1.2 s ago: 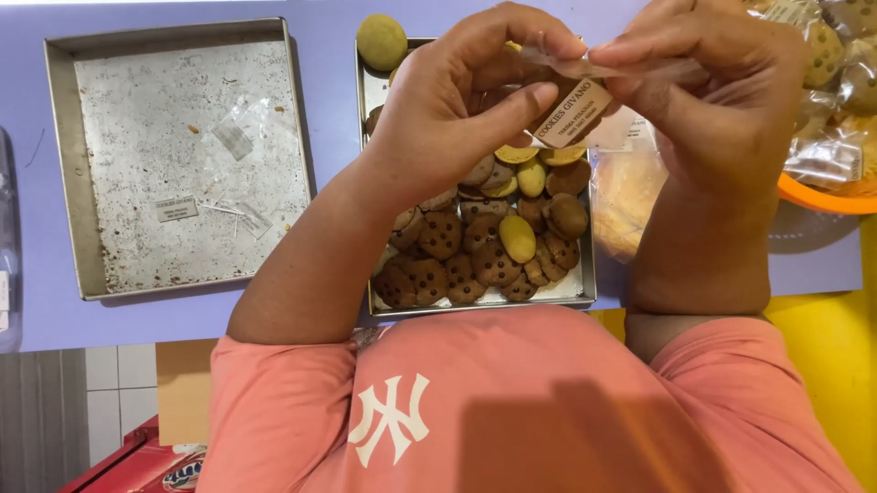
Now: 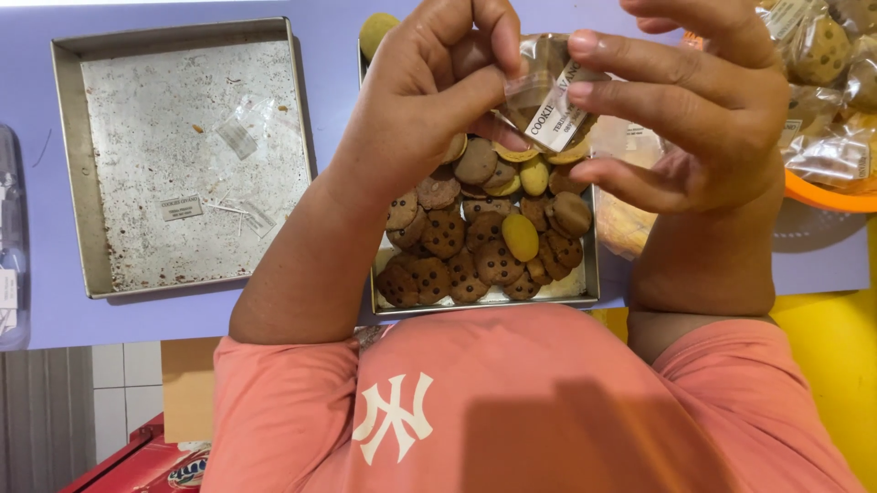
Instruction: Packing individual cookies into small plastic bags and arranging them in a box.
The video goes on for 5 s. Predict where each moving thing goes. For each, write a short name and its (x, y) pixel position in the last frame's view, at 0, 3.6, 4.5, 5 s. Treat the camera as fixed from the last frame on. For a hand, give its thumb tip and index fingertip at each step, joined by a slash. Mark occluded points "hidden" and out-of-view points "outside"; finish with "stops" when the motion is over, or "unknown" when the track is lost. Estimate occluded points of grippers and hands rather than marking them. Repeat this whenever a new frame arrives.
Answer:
bunch of clear labelled plastic bags: hidden (647, 95) (638, 119) (636, 111)
right hand: (578, 172)/(575, 91) (618, 144)/(631, 106) (641, 133)/(648, 124) (636, 119)/(637, 111)

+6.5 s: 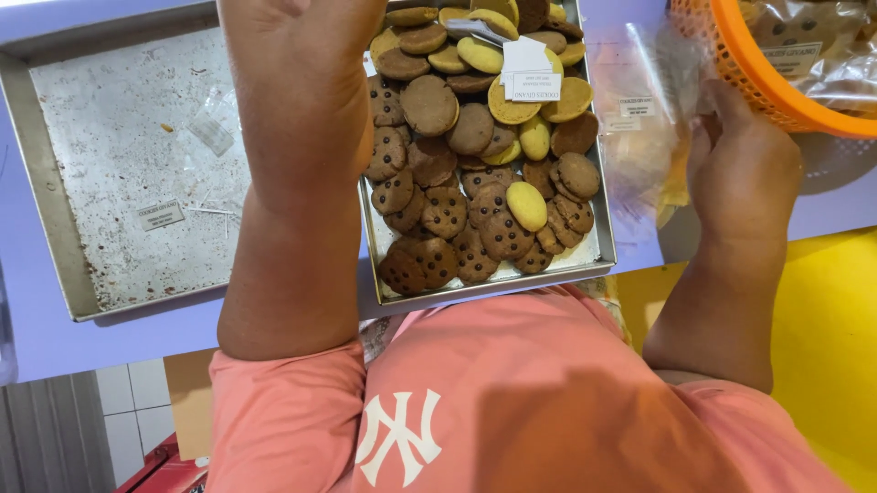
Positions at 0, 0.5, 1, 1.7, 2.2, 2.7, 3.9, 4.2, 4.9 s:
clear plastic bag with label: hidden hidden (686, 56) (602, 77) (588, 68) (559, 78) (571, 103) (565, 98) (550, 75)
bunch of clear labelled plastic bags: (655, 89) (645, 95) (672, 68) (609, 87) (598, 74) (591, 75) (636, 57) (660, 76) (714, 53)
right hand: (705, 122)/(706, 92) (666, 97)/(688, 95) (796, 44)/(826, 35) (741, 65)/(739, 22) (708, 36)/(716, 31) (650, 67)/(686, 20) (631, 44)/(657, 56) (717, 13)/(743, 40) (766, 30)/(789, 48)

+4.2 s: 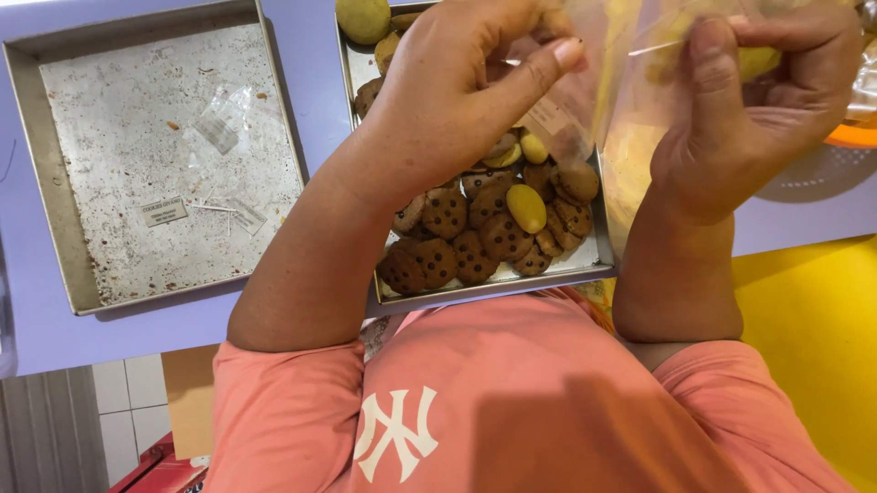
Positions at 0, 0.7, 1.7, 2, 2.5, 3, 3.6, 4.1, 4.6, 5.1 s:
clear plastic bag with label: (565, 96) (551, 73) (525, 43) (531, 85) (516, 154) (534, 145) (516, 79) (539, 101) (533, 71) (549, 102)
bunch of clear labelled plastic bags: (658, 75) (711, 54) (653, 129) (680, 120) stops
left hand: (577, 50)/(564, 63) outside/(482, 34) outside/(444, 31) (545, 10)/(529, 6) (605, 57)/(552, 75) (566, 93)/(588, 65) outside/(499, 18) (529, 3)/(519, 12) outside/(510, 19) outside/(542, 27)
right hand: (713, 16)/(739, 43) (762, 35)/(784, 52) (669, 128)/(695, 68) (652, 126)/(700, 56) (585, 107)/(595, 61) (697, 71)/(680, 31) (770, 65)/(791, 22) (519, 155)/(530, 97) (577, 180)/(550, 127) (661, 118)/(632, 87)

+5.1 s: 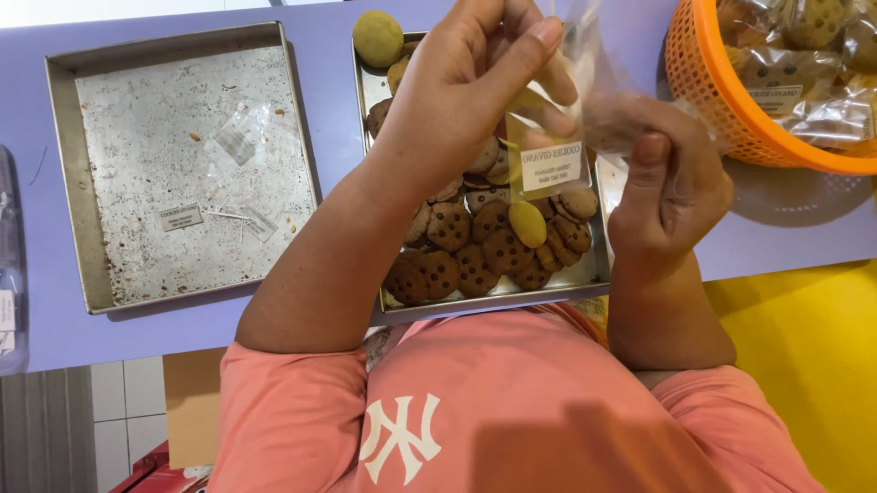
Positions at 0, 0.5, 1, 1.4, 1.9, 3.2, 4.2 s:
clear plastic bag with label: (551, 120) (582, 121) (509, 58) (524, 59) (514, 96) (555, 66) (528, 74)
clear plastic bag: (623, 96) (642, 74) (648, 148) (646, 140) hidden hidden hidden
left hand: (552, 27)/(545, 54) (588, 76)/(570, 87) outside outside (544, 51)/(542, 22) (560, 59)/(541, 60) (542, 19)/(519, 43)
right hand: (654, 139)/(628, 110) (636, 115)/(658, 88) (699, 133)/(704, 94) (645, 167)/(679, 106) (622, 81)/(652, 18) outside/(641, 16) (566, 47)/(584, 37)

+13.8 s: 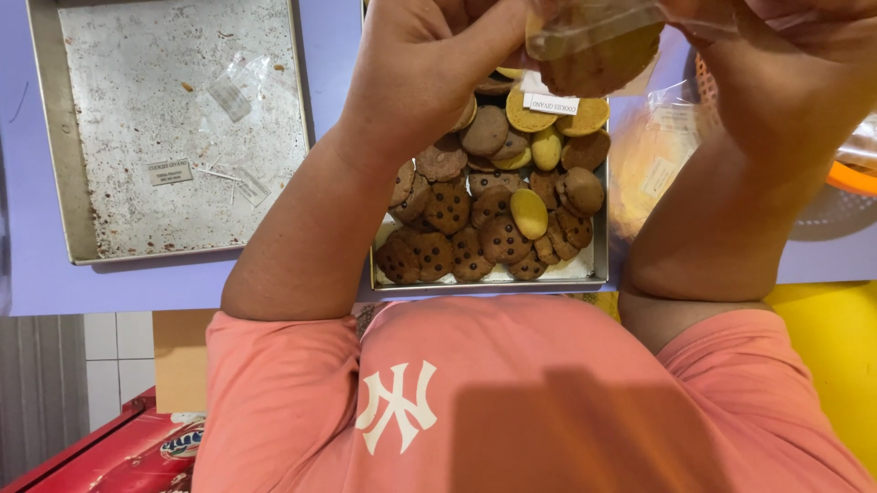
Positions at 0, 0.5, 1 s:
clear plastic bag with label: (596, 44) (586, 53) (593, 62)
golden round cookie: (596, 49) (586, 59) (593, 68)
left hand: (543, 9)/(530, 32) (572, 38)/(595, 13) (554, 42)/(558, 39)

